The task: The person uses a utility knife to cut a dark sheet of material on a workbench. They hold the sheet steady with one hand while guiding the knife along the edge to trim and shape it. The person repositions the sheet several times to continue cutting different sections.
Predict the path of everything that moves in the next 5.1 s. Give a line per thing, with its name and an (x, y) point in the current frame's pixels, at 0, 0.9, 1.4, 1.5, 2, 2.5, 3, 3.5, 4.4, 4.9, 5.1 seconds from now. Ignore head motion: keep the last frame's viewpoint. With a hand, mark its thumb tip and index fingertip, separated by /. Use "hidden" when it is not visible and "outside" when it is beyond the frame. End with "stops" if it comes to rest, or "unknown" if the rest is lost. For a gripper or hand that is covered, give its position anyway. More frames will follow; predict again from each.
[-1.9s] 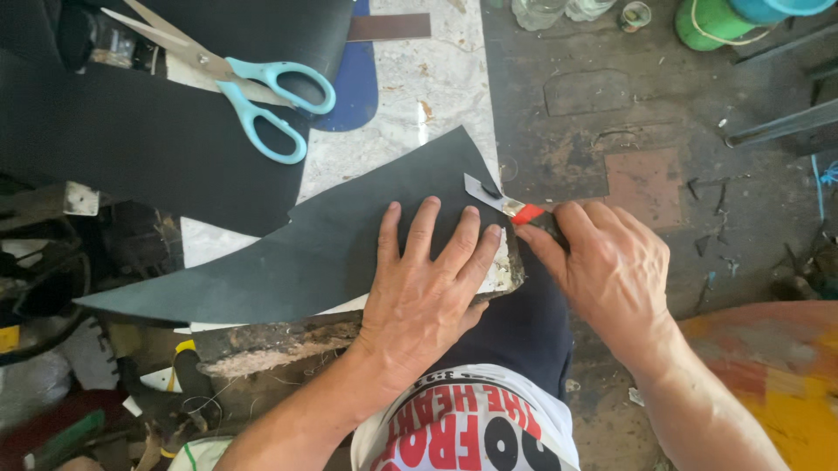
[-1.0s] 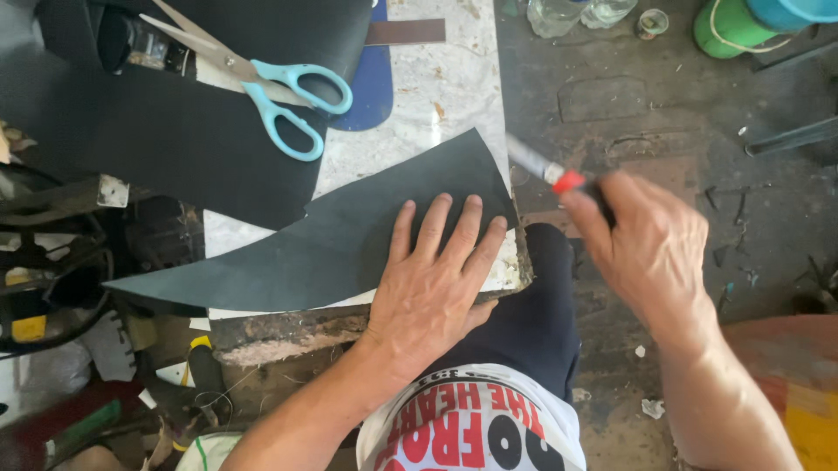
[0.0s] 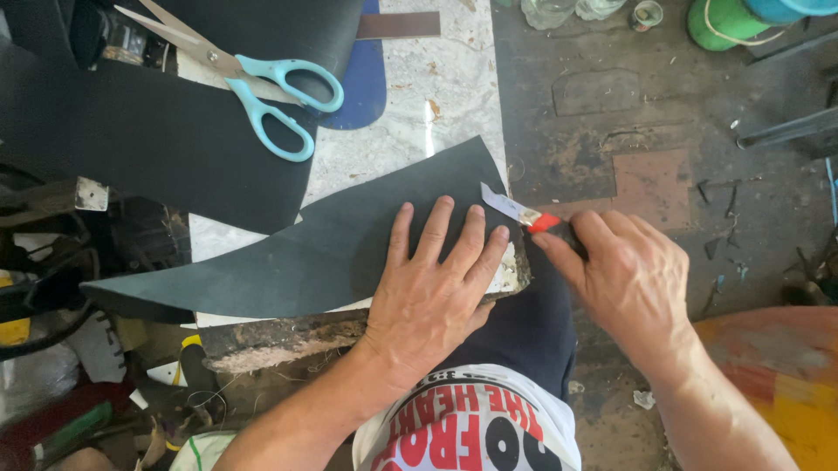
red and black utility knife: (543, 222) (528, 202) (563, 170) (561, 198) (539, 220) (532, 213) (538, 214) (529, 205) (533, 202) (544, 155) (569, 188)
left hand: (485, 304)/(504, 232) (484, 307)/(501, 234) (483, 305)/(503, 228) (485, 305)/(502, 226) (486, 298)/(505, 237) (483, 287)/(504, 237) (484, 294)/(504, 236) (483, 281)/(501, 236) (481, 287)/(500, 241) (485, 302)/(502, 242) (484, 309)/(497, 220)
right hand: (537, 233)/(579, 242) (527, 215)/(579, 235) (556, 189)/(605, 210) (558, 212)/(606, 232) (540, 234)/(580, 242) (529, 227)/(574, 235) (532, 230)/(583, 247) (525, 217)/(573, 231) (527, 212)/(578, 234) (539, 170)/(591, 198) (568, 198)/(611, 230)

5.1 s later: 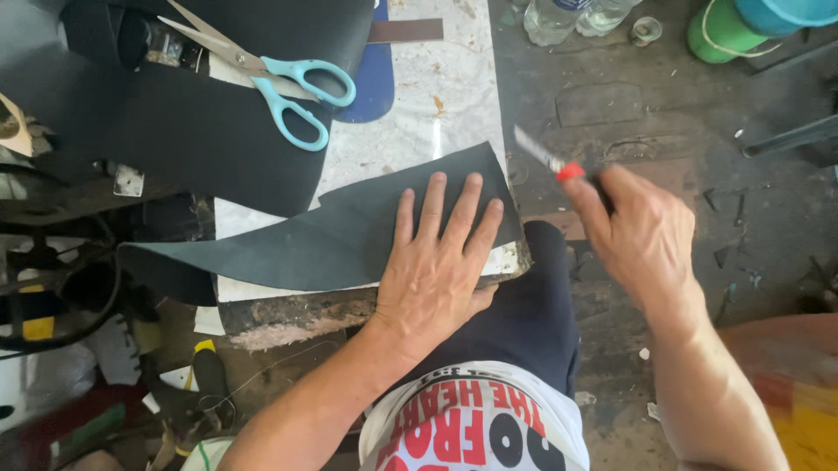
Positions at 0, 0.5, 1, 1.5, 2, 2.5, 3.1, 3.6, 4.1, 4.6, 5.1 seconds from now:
red and black utility knife: (568, 171) (546, 206) (534, 198) (539, 202) (526, 186) (540, 195) (560, 139) (540, 196) (526, 187) (536, 189) (528, 182)
left hand: (489, 289)/(500, 199) (491, 279)/(505, 213) (490, 280)/(505, 214) (490, 276)/(504, 211) (492, 276)/(504, 213) (489, 276)/(502, 213) (490, 283)/(503, 216) (491, 286)/(504, 207) stops
right hand: (567, 180)/(609, 210) (544, 218)/(591, 238) (532, 213)/(579, 228) (534, 212)/(582, 227) (527, 200)/(579, 219) (532, 203)/(581, 218) (553, 153)/(600, 180) (537, 208)/(586, 225) (525, 199)/(575, 218) (532, 200)/(582, 221) (526, 195)/(578, 214)

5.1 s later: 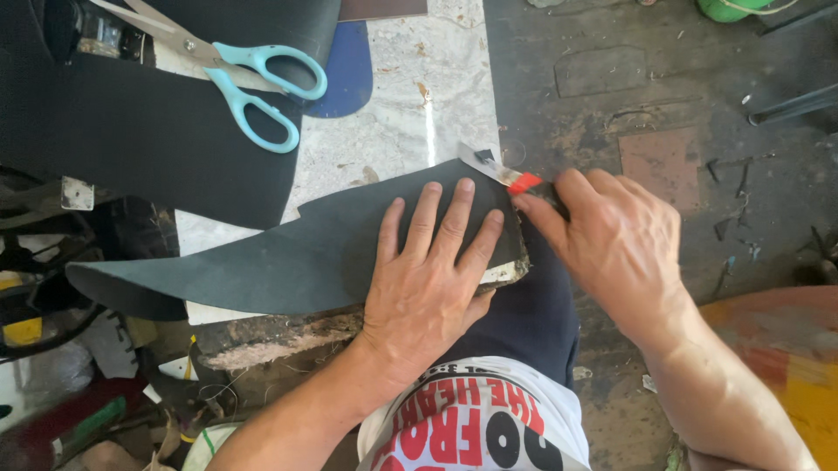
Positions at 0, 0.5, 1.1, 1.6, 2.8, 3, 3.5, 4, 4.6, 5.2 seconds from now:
dark grey U-shaped leather piece: (323, 255) (324, 257) (315, 260) (282, 284) (287, 296) (293, 286) (310, 264) (318, 270) (328, 262) (327, 261)
red and black utility knife: (524, 183) (525, 176) (625, 184) (602, 175) (525, 120) (550, 104) (637, 179) (540, 198) (540, 190) (538, 186)
left hand: (484, 290)/(498, 215) (483, 291)/(498, 218) (476, 304)/(482, 226) (407, 267)/(411, 250) (453, 304)/(451, 253) (475, 299)/(497, 263) (490, 265)/(505, 247) (505, 297)/(523, 264) (5, 218)/(3, 191) (156, 324)/(154, 305)
right hand: (521, 199)/(579, 219) (520, 187)/(578, 205) (628, 199)/(590, 210) (535, 225)/(536, 200) (463, 176)/(461, 156) (487, 177)/(490, 142) (643, 191)/(602, 175) (508, 231)/(519, 213) (499, 226)/(510, 221) (499, 223)/(512, 219)

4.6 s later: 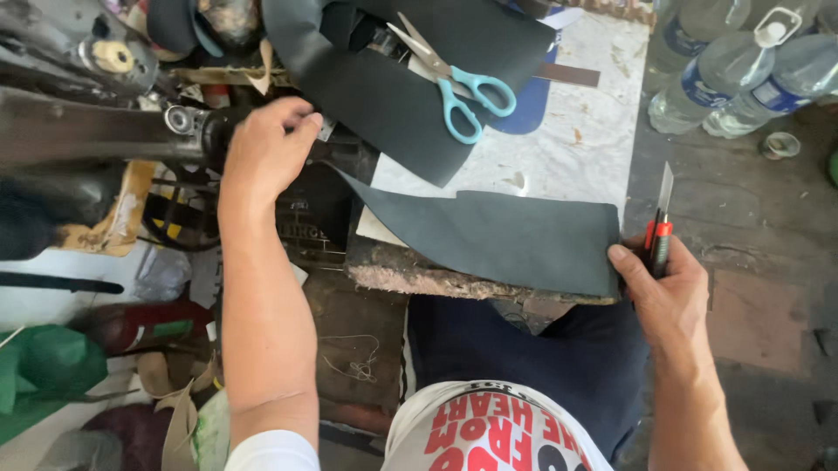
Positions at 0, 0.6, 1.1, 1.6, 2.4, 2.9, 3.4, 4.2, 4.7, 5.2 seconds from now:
dark grey U-shaped leather piece: (458, 235) (458, 234) (548, 195) (492, 214) (427, 203) (441, 203) (449, 206) stops
red and black utility knife: (660, 228) (659, 224) (668, 227) (664, 234) (663, 229) (687, 268) (650, 265) stops
left hand: (311, 116)/(306, 105) (329, 228)/(330, 217) unknown
right hand: (614, 248)/(623, 249) (614, 246)/(626, 248) (614, 244)/(631, 243) (610, 246)/(629, 244) (610, 251)/(630, 246) (687, 277)/(680, 276) (640, 270)/(672, 283) (641, 269)/(680, 294) (639, 266)/(676, 288) (640, 264)/(675, 286)

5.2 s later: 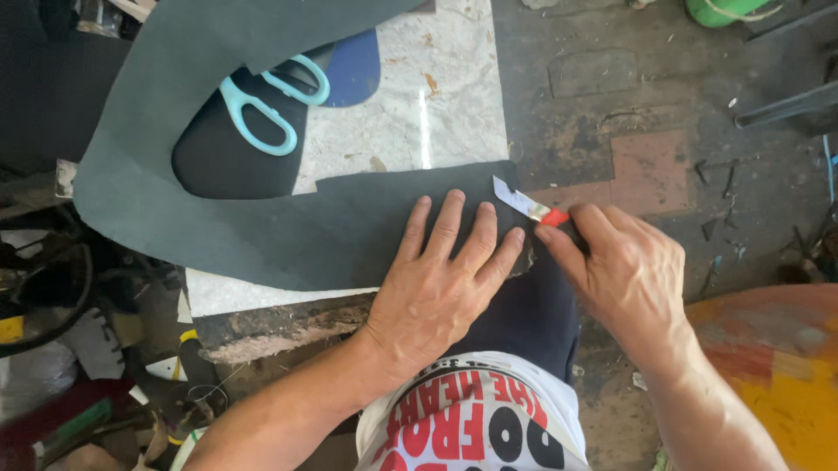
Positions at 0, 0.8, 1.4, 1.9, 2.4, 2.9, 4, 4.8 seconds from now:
red and black utility knife: (554, 217) (550, 208) (550, 204) (550, 175) (553, 203) (542, 194) (544, 186) (553, 158)
right hand: (540, 224)/(580, 235) (538, 218)/(583, 231) (536, 212)/(579, 226) (538, 193)/(589, 208) (541, 213)/(586, 224) (530, 204)/(577, 218) (529, 187)/(577, 210) (516, 185)/(523, 189)

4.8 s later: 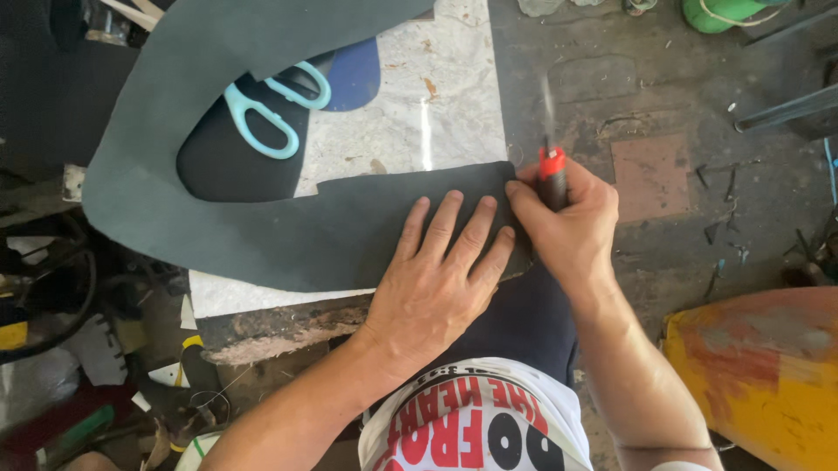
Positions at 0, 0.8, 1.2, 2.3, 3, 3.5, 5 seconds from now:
red and black utility knife: (551, 161) (570, 150) (556, 136) (546, 223) (546, 224) (539, 200) (534, 188)
left hand: (496, 255)/(506, 233) (493, 274)/(508, 234) (495, 280)/(510, 232) (492, 282)/(508, 229) (490, 279)/(506, 226) (492, 276)/(507, 229) (495, 259)/(505, 229)
right hand: (515, 187)/(522, 191) (527, 180)/(528, 179) (513, 163)/(526, 180) (539, 234)/(579, 254) (534, 228)/(572, 241) (531, 213)/(575, 233) (526, 203)/(569, 221)

